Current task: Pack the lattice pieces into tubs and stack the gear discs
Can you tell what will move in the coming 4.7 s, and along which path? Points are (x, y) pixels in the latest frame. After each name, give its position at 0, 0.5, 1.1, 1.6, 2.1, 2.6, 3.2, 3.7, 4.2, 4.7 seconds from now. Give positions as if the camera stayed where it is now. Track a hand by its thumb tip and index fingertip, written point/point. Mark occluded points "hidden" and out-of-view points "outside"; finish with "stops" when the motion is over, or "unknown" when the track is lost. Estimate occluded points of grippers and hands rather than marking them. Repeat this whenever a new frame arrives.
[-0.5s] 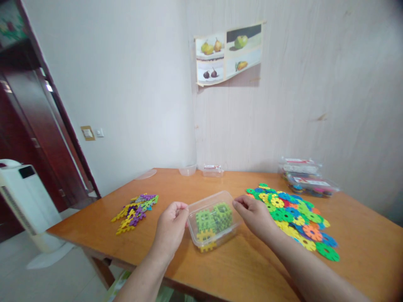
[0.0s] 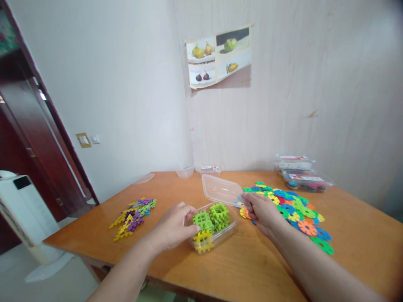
clear rectangular lid: (214, 206) (220, 198) (222, 193) (223, 191) (223, 191) (223, 190) (223, 191) (218, 198) (212, 221) (212, 222)
green square lattice piece: (203, 221) (203, 222) (201, 209) (210, 223) (219, 215) (218, 213) (220, 219) (219, 220) hidden hidden
left hand: (196, 228)/(197, 219) (197, 224)/(197, 219) (195, 204)/(196, 212) (210, 226)/(208, 236) (215, 216)/(215, 221) (218, 209)/(218, 211) (217, 221)/(215, 227) (195, 206)/(197, 208) (184, 217)/(184, 225) (188, 217)/(188, 223)

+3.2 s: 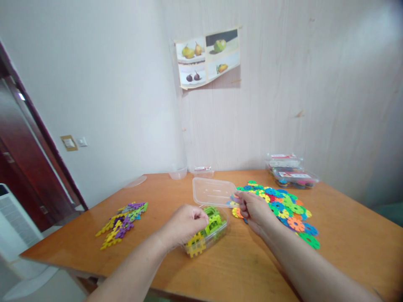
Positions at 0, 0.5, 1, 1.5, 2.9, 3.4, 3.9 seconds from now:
clear rectangular lid: (215, 192) (210, 199) (204, 223) stops
left hand: (208, 223)/(207, 229) (185, 209)/(188, 211) (175, 221)/(176, 229) (179, 221)/(180, 227) (179, 222)/(179, 226) (174, 220)/(174, 234) (178, 219)/(178, 222)
right hand: (235, 192)/(243, 198) (232, 196)/(238, 202) (224, 206)/(225, 212) (224, 208)/(222, 211) (224, 210)/(217, 209) (225, 211)/(220, 206) (226, 211)/(222, 213)

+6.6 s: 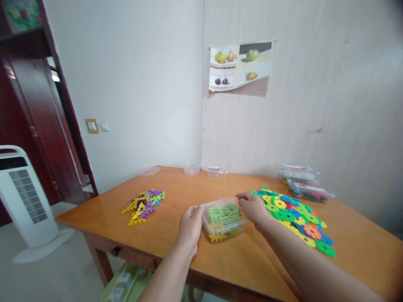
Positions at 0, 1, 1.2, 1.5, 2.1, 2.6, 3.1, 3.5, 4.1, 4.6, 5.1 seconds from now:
left hand: (204, 204)/(204, 214) (205, 205)/(204, 211) (206, 205)/(204, 211) (206, 204)/(202, 211) (200, 202)/(200, 213) (205, 214)/(202, 222) (206, 215)/(202, 222) (204, 204)/(198, 205) (246, 225)/(235, 197) (242, 226)/(237, 200) (243, 225)/(237, 201)
right hand: (241, 202)/(236, 197) (239, 199)/(234, 192) (239, 204)/(235, 195) (238, 207)/(234, 198) (229, 207)/(226, 196) (224, 219)/(220, 205) (227, 213)/(221, 202) (252, 198)/(246, 201) (254, 212)/(251, 219) (250, 214)/(248, 221) (247, 210)/(247, 212)

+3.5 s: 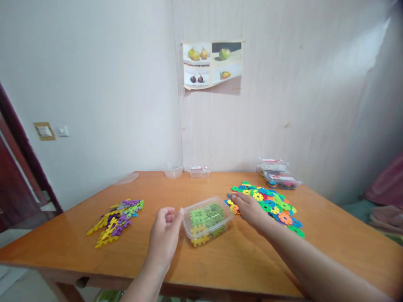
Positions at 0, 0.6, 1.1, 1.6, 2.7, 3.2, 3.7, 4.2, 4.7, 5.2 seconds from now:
clear rectangular lid: (207, 216) (209, 214) (208, 215) (208, 216) (205, 216) (227, 190) (271, 170) (284, 162) stops
clear tub of green and yellow lattice pieces: (208, 226) (209, 225) (208, 226) (208, 226) (205, 226) (227, 200) (270, 176) (282, 169) stops
left hand: (184, 210)/(178, 212) (227, 225)/(216, 197) (224, 226)/(219, 200) (224, 225)/(219, 201) (187, 222)/(181, 233) (212, 193)/(204, 201) (253, 170)/(249, 174) unknown
right hand: (232, 196)/(227, 199) (235, 209)/(232, 217) (231, 212)/(230, 219) (229, 209)/(228, 211) (229, 214)/(229, 214) (250, 192)/(250, 192) (291, 171)/(294, 172) (302, 164)/(306, 166) (301, 165)/(306, 168) (300, 164)/(304, 169)

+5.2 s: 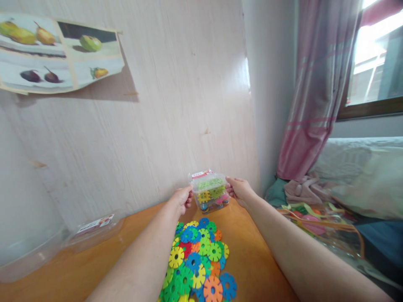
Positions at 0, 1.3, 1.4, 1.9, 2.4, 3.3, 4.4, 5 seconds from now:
clear tub of green and yellow lattice pieces: (210, 190) (207, 199) stops
clear lid with label: (94, 225) (94, 225) (94, 225) (94, 225) (94, 225) (29, 297) (137, 235) (137, 235)
empty clear rectangular tub: (95, 235) (95, 235) (95, 235) (95, 235) (95, 235) (95, 235) (96, 244) (60, 284)
left hand: (194, 185)/(191, 193) (134, 250)/(130, 270) (107, 278)/outside outside outside outside outside outside
right hand: (225, 178)/(229, 183) (212, 173)/(213, 176) (200, 181)/(203, 184) (126, 256)/(133, 259) (104, 252)/(108, 248) (53, 298)/(67, 292) (119, 239)/(121, 225) outside/(67, 290)

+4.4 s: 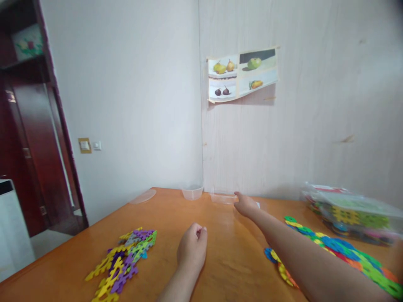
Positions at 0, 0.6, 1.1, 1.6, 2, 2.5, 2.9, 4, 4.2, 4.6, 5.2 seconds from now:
empty clear rectangular tub: (224, 199) (223, 211) (223, 231) stops
pile of yellow and purple triangular lattice pieces: (123, 259) (123, 259) (123, 259) (123, 259) (123, 259) (142, 261) (167, 284) outside outside outside outside
right hand: (240, 204)/(238, 195) (229, 220)/(225, 216) (250, 291)/(240, 283) (247, 280)/(240, 269) (244, 284)/(238, 280) (245, 283)/(239, 284) (246, 284)/(240, 284) outside/(235, 290) outside/(228, 292) outside/(229, 290) (253, 278)/(246, 272)

